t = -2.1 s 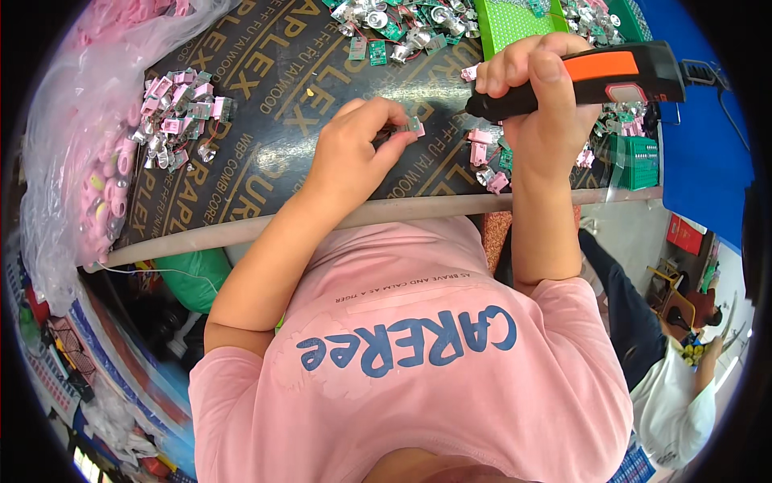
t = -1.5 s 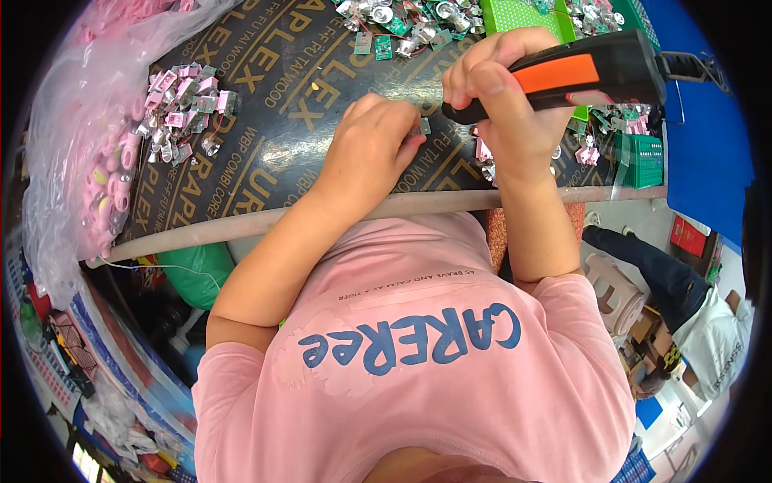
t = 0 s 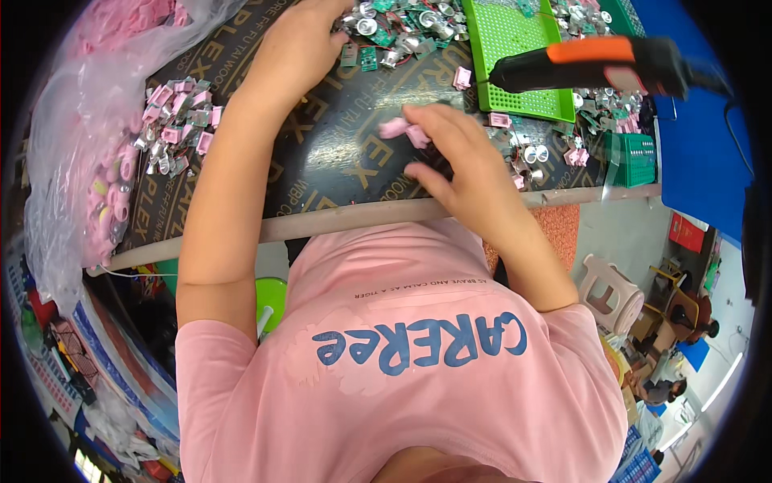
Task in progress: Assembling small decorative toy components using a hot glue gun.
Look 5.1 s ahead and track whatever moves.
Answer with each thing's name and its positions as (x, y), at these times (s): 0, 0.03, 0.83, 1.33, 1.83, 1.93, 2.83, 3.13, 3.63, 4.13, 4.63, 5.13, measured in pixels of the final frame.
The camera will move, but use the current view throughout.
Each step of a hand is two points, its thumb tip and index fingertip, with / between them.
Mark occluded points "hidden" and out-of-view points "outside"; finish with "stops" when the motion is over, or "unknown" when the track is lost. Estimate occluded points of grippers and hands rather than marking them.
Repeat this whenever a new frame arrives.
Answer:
black and orange electric screwdriver: (585, 66) (585, 66) (585, 66) (585, 66) (585, 66) (585, 66) (585, 66) (585, 66) (585, 66) (585, 66) (626, 67) (592, 39)
small pink plastic housing: (392, 127) (382, 125) (322, 110) (322, 110) (322, 111) (329, 112) hidden hidden hidden hidden hidden hidden
green circuit board with wired reflector: hidden hidden (417, 142) (382, 129) (368, 106) (369, 107) (335, 118) (334, 119) (332, 121) (387, 121) (422, 121) (420, 124)
left hand: (344, 30)/outside (341, 33)/(345, 5) (390, 150)/(406, 118) (339, 131)/(334, 101) (326, 118)/(326, 93) (335, 117)/(333, 96) (335, 138)/(331, 98) (332, 140)/(330, 98) (334, 147)/(333, 133) (376, 141)/(385, 132) (408, 141)/(419, 128) (407, 142)/(418, 129)
right hand: (429, 160)/(430, 129) (431, 165)/(433, 132) (429, 146)/(438, 133) (397, 136)/(394, 123) (391, 101)/(372, 89) (396, 103)/(373, 92) (349, 128)/(341, 116) (346, 131)/(340, 120) (353, 130)/(339, 114) (596, 170)/(594, 102) (630, 49)/(606, 40) (562, 21)/(573, 29)

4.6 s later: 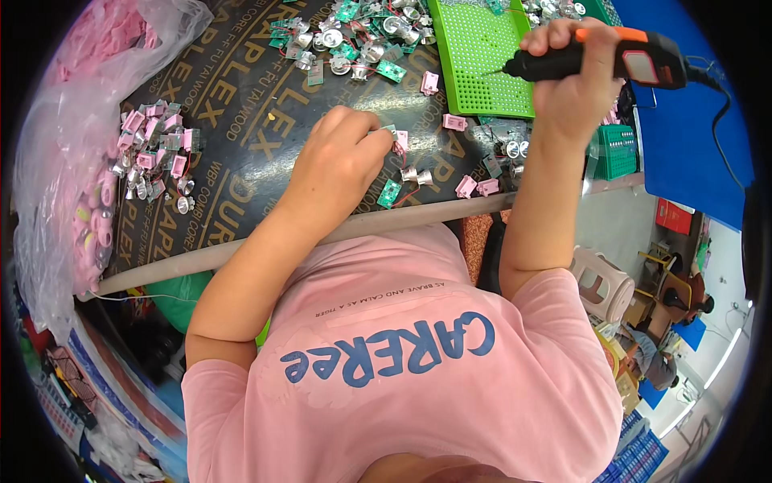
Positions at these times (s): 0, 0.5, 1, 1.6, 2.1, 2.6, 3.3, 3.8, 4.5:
black and orange electric screwdriver: (597, 58) (559, 32) (575, 76) (490, 48) (480, 50) (579, 42) (570, 43) (561, 67) (470, 40)
green circuit board with wired reflector: (388, 130) (386, 134) (391, 133) (388, 133) (387, 132) (351, 159) (362, 139) (369, 125) hidden
left hand: (376, 152)/(384, 139) (375, 153)/(384, 140) (375, 151)/(384, 138) (376, 154)/(385, 138) (377, 156)/(385, 143) (344, 144)/(358, 132) (366, 145)/(367, 127) (362, 146)/(370, 130) unknown
right hand: (600, 38)/(575, 30) (526, 15)/(538, 22) (559, 43)/(548, 55) (408, 56)/(438, 51) (388, 70)/(415, 62) (504, 19)/(531, 21) (522, 17)/(533, 25) (544, 35)/(532, 53) (390, 45)/(415, 37)

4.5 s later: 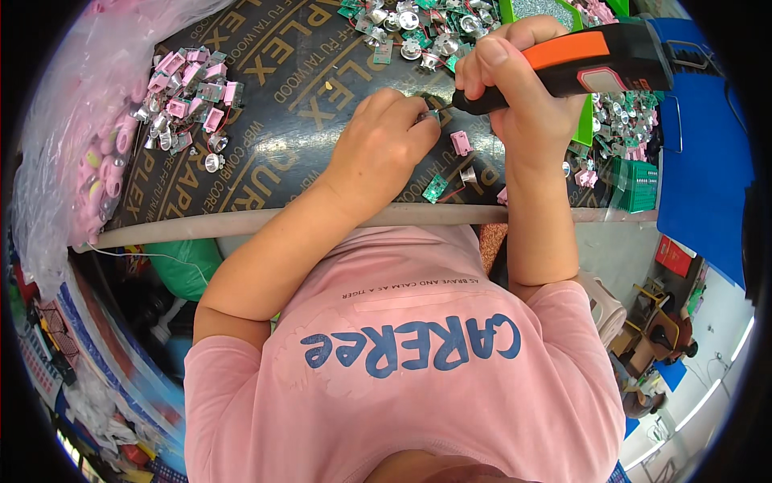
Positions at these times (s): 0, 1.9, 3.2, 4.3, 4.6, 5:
black and orange electric screwdriver: (564, 66) (632, 200) (632, 200) (632, 200) (608, 124) (647, 111)
small pink plastic housing: (460, 142) hidden (375, 116) hidden hidden hidden
green circuit board with wired reflector: (434, 188) (440, 169) (382, 112) (388, 115) (421, 121) (456, 135)
right hand: (489, 47)/(514, 47) (443, 185)/(444, 168) (401, 124)/(399, 102) (518, 156)/(534, 139) (556, 115)/(579, 102) (629, 83)/(633, 90)

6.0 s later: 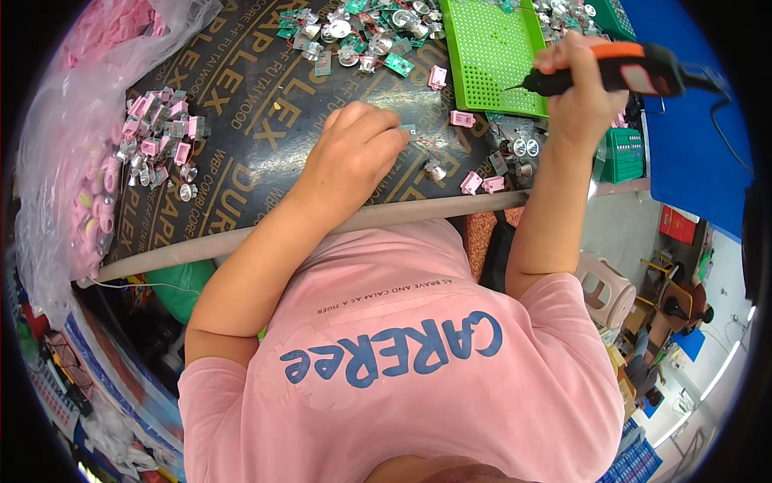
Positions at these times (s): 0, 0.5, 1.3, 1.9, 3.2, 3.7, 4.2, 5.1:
black and orange electric screwdriver: (603, 70) (536, 58) (507, 58) (603, 77) (525, 68) (520, 70) (512, 72) (562, 125)
green circuit board with wired reflector: (408, 130) (411, 129) (410, 130) (392, 144) (403, 133) (405, 131) (408, 128) hidden
left hand: (395, 151)/(402, 138) (398, 151)/(407, 137) (397, 151)/(406, 138) (383, 142)/(404, 127) (396, 161)/(404, 142) (398, 161)/(401, 148) (397, 157)/(402, 146) (309, 59)/(315, 9)
right hand: (572, 41)/(575, 48) (465, 55)/(474, 57) (411, 76)/(431, 65) (557, 47)/(568, 54) (434, 74)/(460, 70) (423, 79)/(451, 75) (419, 93)/(449, 77) (464, 141)/(469, 116)

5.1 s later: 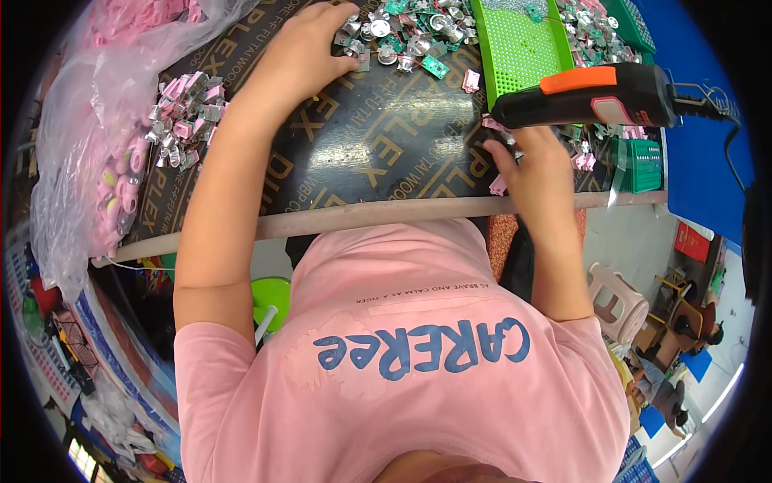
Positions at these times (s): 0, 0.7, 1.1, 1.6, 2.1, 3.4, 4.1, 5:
small pink plastic housing: (492, 122) (436, 127) (424, 130) (373, 121) (383, 129) (364, 135) hidden hidden
small pink plastic housing: (470, 81) (464, 104) (455, 120) (415, 121) stops
green circuit board with wired reflector: hidden hidden hidden hidden hidden (358, 40) (392, 143) (393, 143)
left hand: (347, 56)/(354, 9) (395, 121)/(409, 86) (420, 144)/(427, 115) (361, 148)/(359, 135) (373, 140)/(374, 118) (337, 47)/(346, 42) (377, 153)/(389, 111) (378, 163)/(386, 147)
right hand: (495, 145)/(500, 121) (467, 130)/(457, 115) (459, 130)/(457, 113) (417, 94)/(419, 73) (381, 64)/(373, 40) (355, 74)/(371, 11) (408, 153)/(402, 130) (535, 132)/(611, 133)

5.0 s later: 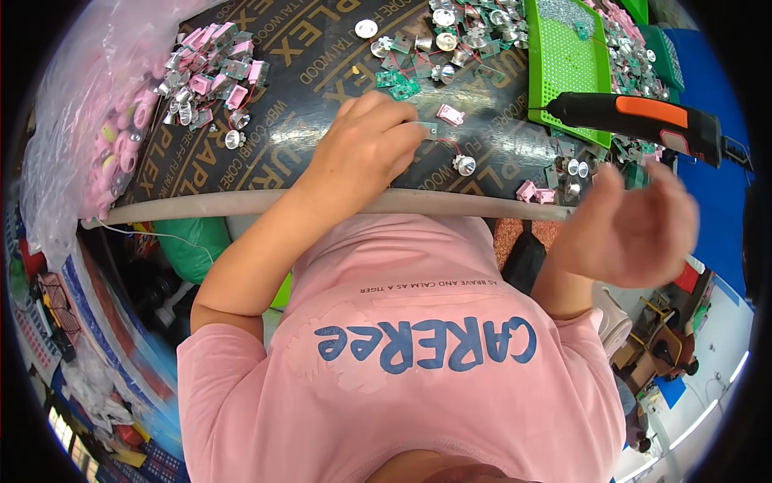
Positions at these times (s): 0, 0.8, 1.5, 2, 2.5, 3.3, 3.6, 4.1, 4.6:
black and orange electric screwdriver: (636, 120) (660, 114) (674, 138) (605, 134) (594, 129) (658, 124) (657, 123) (653, 123) (624, 137)
green circuit board with wired reflector: (427, 130) (464, 141) (465, 142) (466, 142) (467, 141) (448, 142) (460, 141) (463, 143) (466, 138)
left hand: (408, 148)/(420, 133) (444, 153)/(457, 145) (448, 157)/(458, 148) (451, 160)/(456, 152) (453, 161)/(459, 151) (452, 150)/(451, 126) (444, 144)/(462, 128) (450, 158)/(459, 146) (451, 160)/(459, 149)
right hand: (585, 151)/(652, 169) (638, 80)/(641, 87) (675, 111)/(665, 116) (527, 107)/(554, 102) (498, 113)/(531, 106) (633, 88)/(637, 97) (632, 88)/(635, 97) (634, 89)/(637, 98) (591, 111)/(594, 110)

